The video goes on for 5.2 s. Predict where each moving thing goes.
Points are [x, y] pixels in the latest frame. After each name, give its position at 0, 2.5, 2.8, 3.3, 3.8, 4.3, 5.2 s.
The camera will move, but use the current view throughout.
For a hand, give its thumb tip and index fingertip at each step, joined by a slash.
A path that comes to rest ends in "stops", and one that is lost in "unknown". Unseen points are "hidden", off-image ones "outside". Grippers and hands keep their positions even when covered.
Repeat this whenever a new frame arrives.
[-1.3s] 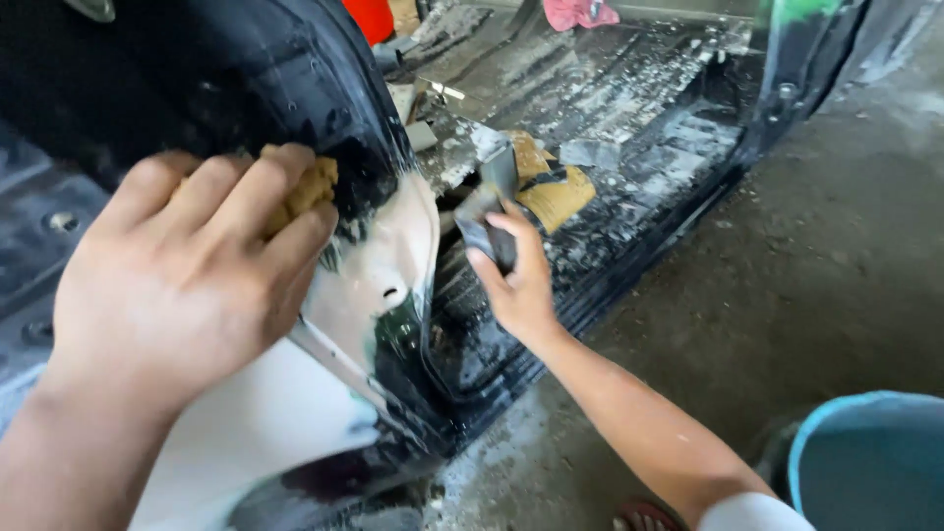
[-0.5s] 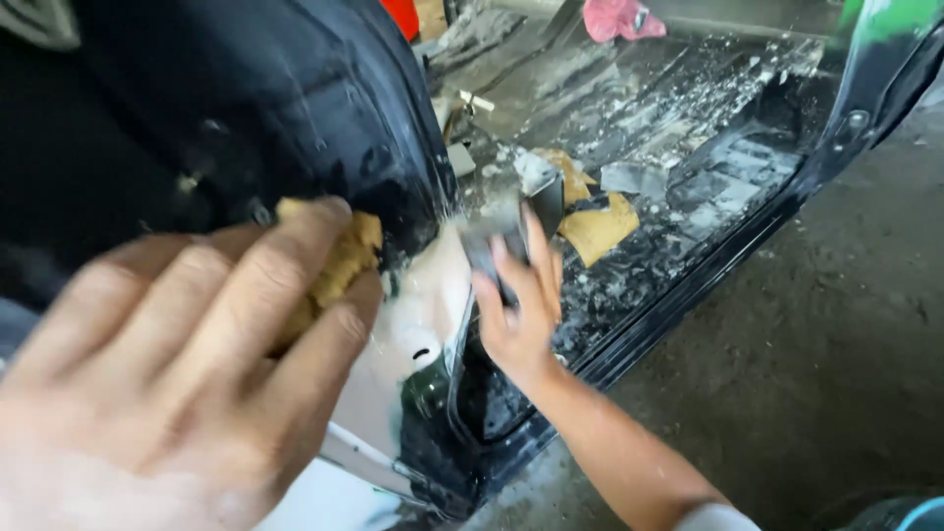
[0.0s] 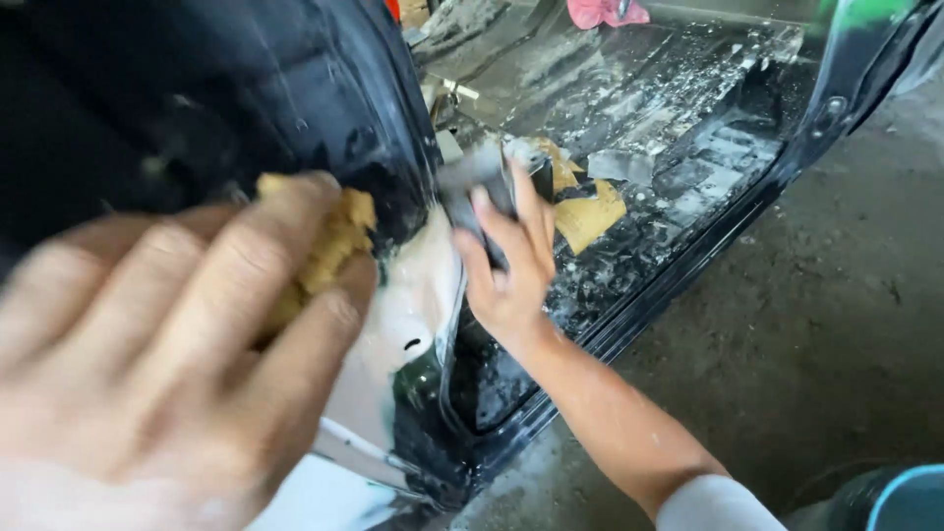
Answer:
sanding block wrapped in gray sandpaper: [479, 198] [493, 307] [496, 346] [459, 343] [444, 331] [459, 327] [450, 359]
right hand: [461, 225]/[477, 198] [472, 326]/[492, 305] [487, 373]/[501, 339] [457, 368]/[468, 320] [441, 361]/[457, 312] [457, 368]/[470, 316] [441, 381]/[452, 363]

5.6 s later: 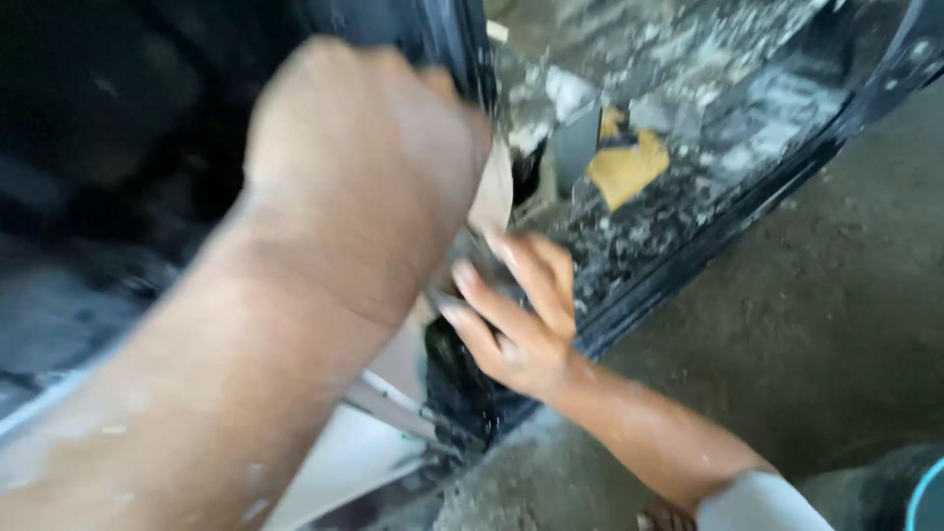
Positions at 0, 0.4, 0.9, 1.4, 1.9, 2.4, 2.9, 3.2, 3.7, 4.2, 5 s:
sanding block wrapped in gray sandpaper: [466, 274] [474, 279] [482, 280] [506, 286] [497, 270] [483, 273] [483, 292] [477, 297] [549, 310] [507, 296] [647, 326]
left hand: [424, 157]/[443, 183] [432, 146]/[458, 164] [415, 139]/[451, 141] [420, 129]/[455, 134] [438, 171]/[465, 174] [420, 153]/[445, 168] [431, 152]/[457, 168] [434, 154]/[454, 174] [427, 135]/[452, 162] [412, 136]/[431, 148] [599, 384]/[604, 382]
right hand: [460, 307]/[469, 283] [470, 308]/[477, 273] [461, 295]/[465, 262] [495, 318]/[507, 285] [487, 307]/[495, 270] [475, 309]/[488, 286] [475, 318]/[482, 308] [464, 322]/[476, 306] [530, 334]/[541, 313] [493, 323]/[501, 298] [658, 342]/[649, 290]

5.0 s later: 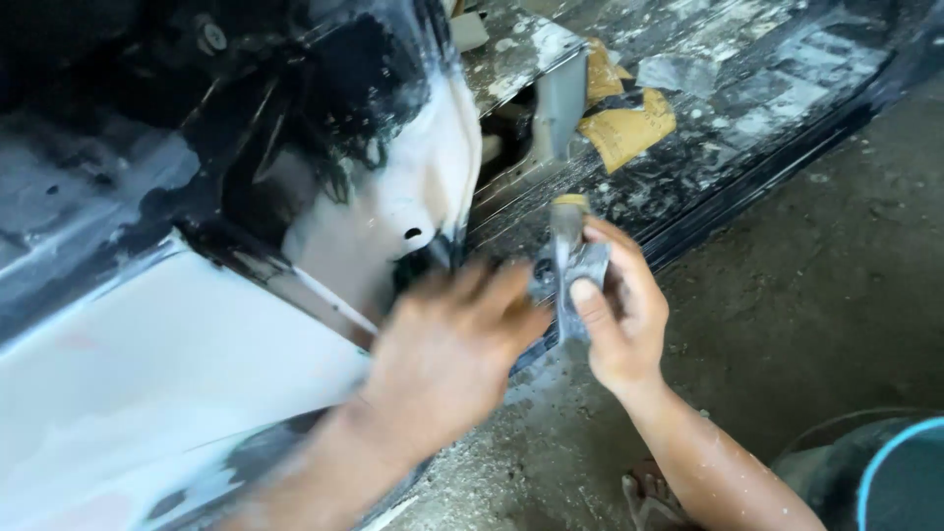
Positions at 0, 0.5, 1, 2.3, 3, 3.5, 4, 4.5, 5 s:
yellow sponge: hidden [511, 294] [681, 277] outside [904, 213] [878, 344] [847, 505] outside outside
sanding block wrapped in gray sandpaper: [575, 270] [569, 293] [736, 229] outside outside outside outside outside outside
blue-rimmed bucket: [892, 481] [892, 481] [892, 481] [892, 481] [892, 481] outside outside outside outside
left hand: [512, 315]/[517, 313] [556, 283]/[538, 272] [707, 203]/[696, 240] outside outside unknown
right hand: [580, 283]/[584, 238] [593, 255]/[565, 246] [727, 178]/[708, 200] outside [892, 259]/[852, 273] [904, 476]/[827, 473] outside outside outside

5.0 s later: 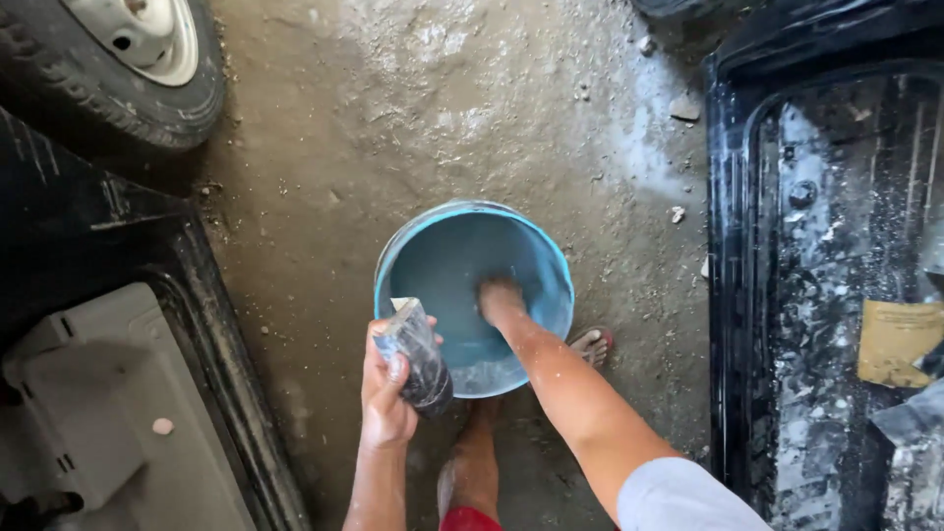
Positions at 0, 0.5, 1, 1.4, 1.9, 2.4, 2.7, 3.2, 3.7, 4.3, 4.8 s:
yellow sponge: [575, 291] [607, 369] outside outside outside outside outside outside outside outside outside
sanding block wrapped in gray sandpaper: [415, 355] [518, 329] outside outside outside outside outside outside outside outside outside
left hand: [401, 361]/[406, 331] [526, 321]/[509, 317] outside outside outside outside outside outside outside outside outside
right hand: [486, 298]/[484, 290] [578, 330]/[566, 329] outside outside outside outside outside outside outside outside outside

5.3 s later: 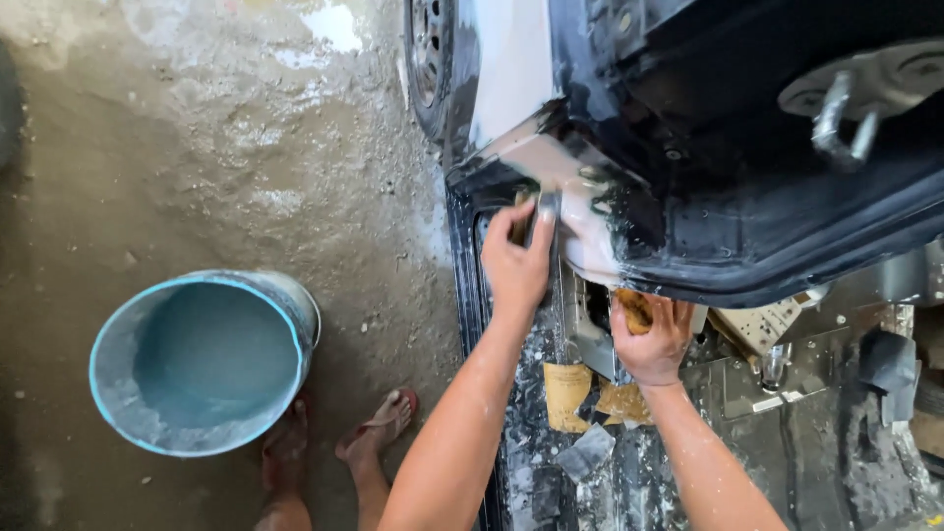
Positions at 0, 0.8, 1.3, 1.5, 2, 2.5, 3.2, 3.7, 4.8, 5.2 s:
sanding block wrapped in gray sandpaper: [540, 221] [533, 217] [534, 221] [533, 219] [528, 222] [536, 236] [509, 233] [534, 229] [535, 229] [526, 217]
left hand: [550, 215]/[536, 205] [540, 213]/[529, 205] [546, 213]/[534, 207] [542, 213]/[530, 203] [536, 217]/[524, 207] [540, 218]/[529, 207] [522, 227]/[511, 214] [539, 226]/[529, 208] [544, 221]/[535, 206] [532, 209]/[520, 194]

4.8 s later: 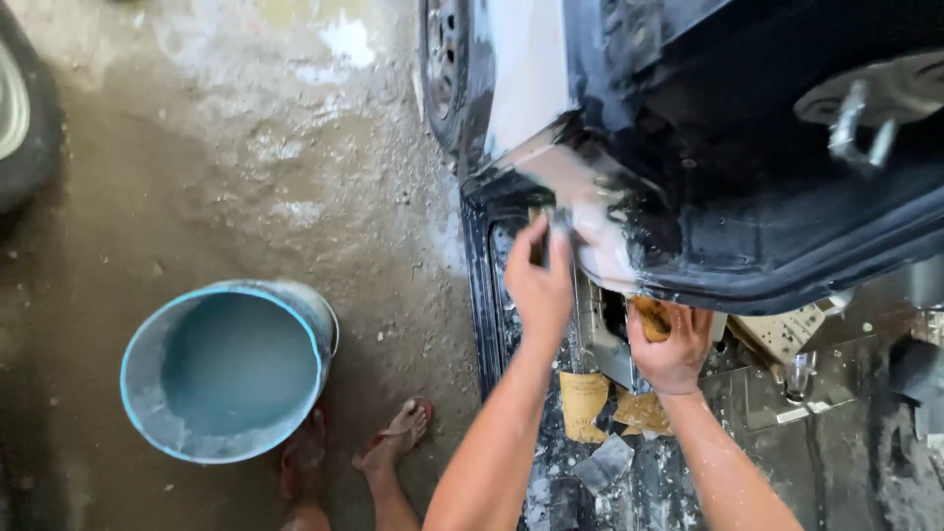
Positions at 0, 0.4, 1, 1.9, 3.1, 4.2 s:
left hand: [561, 232]/[552, 217] [548, 221]/[536, 205] [559, 239]/[546, 222] [552, 234]/[541, 221] [554, 223]/[545, 212] [562, 237]/[551, 224]

